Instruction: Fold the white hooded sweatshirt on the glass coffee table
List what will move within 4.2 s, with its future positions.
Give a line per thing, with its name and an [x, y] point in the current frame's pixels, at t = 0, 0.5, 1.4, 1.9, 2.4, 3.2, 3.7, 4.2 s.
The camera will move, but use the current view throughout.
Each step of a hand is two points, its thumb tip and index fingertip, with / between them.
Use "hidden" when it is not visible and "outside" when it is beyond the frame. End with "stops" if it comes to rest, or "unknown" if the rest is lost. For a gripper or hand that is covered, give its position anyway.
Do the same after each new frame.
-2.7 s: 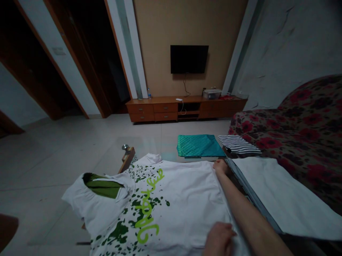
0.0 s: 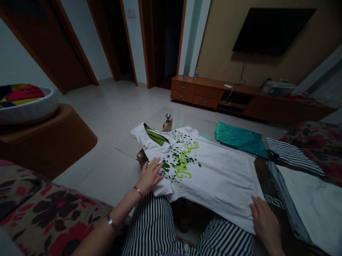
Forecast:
white hooded sweatshirt with green print: [206, 171] [206, 171] [189, 168] [191, 168] [185, 158] [185, 156] [183, 153] [187, 155]
left hand: [160, 177]/[162, 165] [143, 189]/[153, 186] [153, 143]/[152, 139] [152, 144]/[151, 139] [137, 139]/[137, 137] [127, 133]/[127, 132] [134, 141]/[139, 134] [138, 137]/[135, 134]
right hand: [253, 208]/[254, 197] [241, 190]/[240, 185] [176, 135]/[178, 133] [211, 161]/[215, 158] [148, 136]/[145, 135] [142, 134]/[141, 134] unknown

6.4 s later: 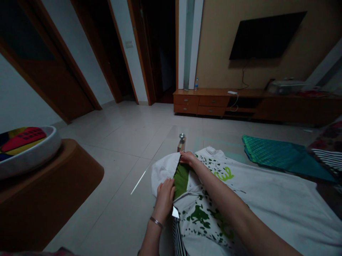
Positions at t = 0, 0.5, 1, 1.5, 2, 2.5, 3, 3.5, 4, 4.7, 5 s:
white hooded sweatshirt with green print: [235, 196] [242, 202] [262, 215] [281, 239] [286, 243] [281, 240] [271, 231] [284, 252] [268, 230] [220, 174] [221, 175]
left hand: [171, 187]/[173, 179] [159, 165]/[154, 162] [160, 170]/[153, 164] outside outside [150, 216]/[160, 199] [158, 199]/[163, 194] [154, 224]/[160, 215] [157, 206]/[159, 204] [167, 159]/[165, 163] [170, 155]/[171, 153]
right hand: [179, 152]/[179, 153] [177, 164]/[177, 157] [210, 200]/[206, 189] outside outside outside outside outside [268, 236]/[264, 236] [208, 151]/[211, 154] [209, 154]/[208, 155]

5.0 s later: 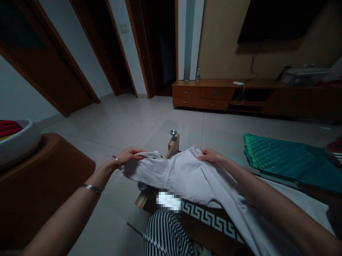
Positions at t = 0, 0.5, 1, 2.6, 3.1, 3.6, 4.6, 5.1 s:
white hooded sweatshirt with green print: [208, 185] [208, 184] [212, 183] [231, 229] [234, 227] [238, 222] [241, 244] [242, 243]
left hand: [145, 159]/[150, 155] [152, 155]/[150, 157] [156, 156]/[158, 149] [180, 198]/[187, 195] [220, 178]/[221, 177] [222, 175]/[222, 164] [213, 207]/[214, 202] [210, 208]/[203, 192]
right hand: [198, 158]/[197, 158] [198, 157]/[197, 155] [200, 151]/[198, 144] outside outside outside [223, 183]/[221, 179] [227, 197]/[222, 196]

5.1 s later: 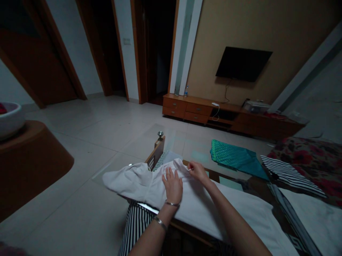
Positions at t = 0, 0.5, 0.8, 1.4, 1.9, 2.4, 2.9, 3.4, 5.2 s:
white hooded sweatshirt with green print: [198, 203] [198, 202] [198, 201] [198, 200] [194, 201] [193, 197] [194, 198] [209, 207] [212, 208]
left hand: [180, 179]/[177, 170] [182, 179]/[179, 169] [183, 178]/[178, 168] [181, 177]/[174, 166] [166, 172]/[164, 165] [135, 163]/[134, 165] [116, 172]/[111, 173] [120, 166]/[121, 164] [182, 204]/[183, 190]
right hand: [191, 172]/[188, 171] [193, 169]/[193, 166] [190, 171]/[192, 169] [177, 158]/[178, 155] [177, 170]/[175, 165] [152, 186]/[148, 180] [151, 187]/[148, 180] [149, 191]/[145, 181] [179, 174]/[177, 172]

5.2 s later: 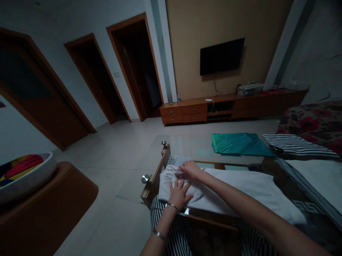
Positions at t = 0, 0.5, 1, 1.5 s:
white hooded sweatshirt with green print: [219, 193] [221, 191] [220, 189] [209, 186]
left hand: [192, 196]/[191, 184] [184, 182]/[186, 174] [190, 179]/[191, 175] [201, 179]/[201, 172]

